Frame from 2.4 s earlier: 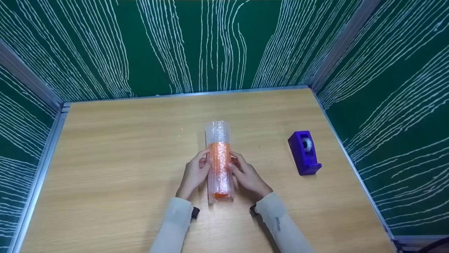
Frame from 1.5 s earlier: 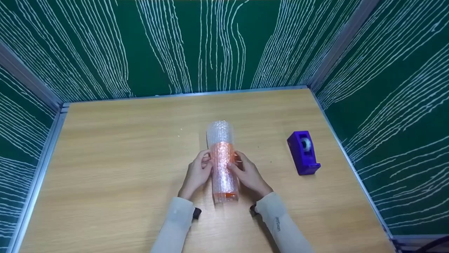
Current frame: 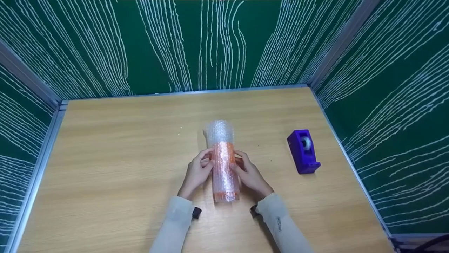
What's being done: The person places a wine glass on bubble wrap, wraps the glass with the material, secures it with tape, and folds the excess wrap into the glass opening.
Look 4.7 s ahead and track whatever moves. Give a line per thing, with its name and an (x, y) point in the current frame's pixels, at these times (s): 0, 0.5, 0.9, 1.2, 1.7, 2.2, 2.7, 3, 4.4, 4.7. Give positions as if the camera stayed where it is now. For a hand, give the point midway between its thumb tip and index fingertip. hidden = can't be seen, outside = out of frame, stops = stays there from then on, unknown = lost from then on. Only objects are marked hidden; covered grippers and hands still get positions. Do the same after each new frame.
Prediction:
left hand: (223, 153) (225, 154) (224, 155) (227, 155) (229, 155) stops
right hand: (240, 156) (241, 155) (240, 156) (242, 157) (244, 156) (244, 157) (246, 161) (270, 159) (324, 158) (328, 157)

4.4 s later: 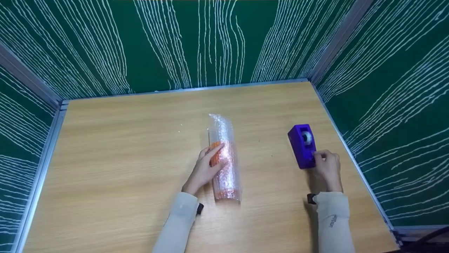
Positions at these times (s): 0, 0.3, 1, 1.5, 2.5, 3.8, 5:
orange glass in bubble wrap: (224, 160) (225, 161) (224, 160) (225, 160) (225, 159) (225, 159) (227, 143)
left hand: (233, 151) (233, 151) (233, 151) (234, 151) (235, 150) (224, 148) (226, 144)
right hand: (325, 152) (329, 152) (325, 162) (318, 166) (238, 149) (236, 146) (240, 140)

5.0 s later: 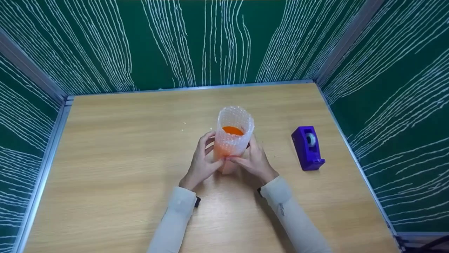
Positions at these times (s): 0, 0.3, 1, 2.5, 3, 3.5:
left hand: (229, 144) (233, 148) (233, 150) (239, 155) (237, 160) (239, 160)
right hand: (244, 141) (243, 143) (249, 147) (238, 152) (239, 160) (238, 158)

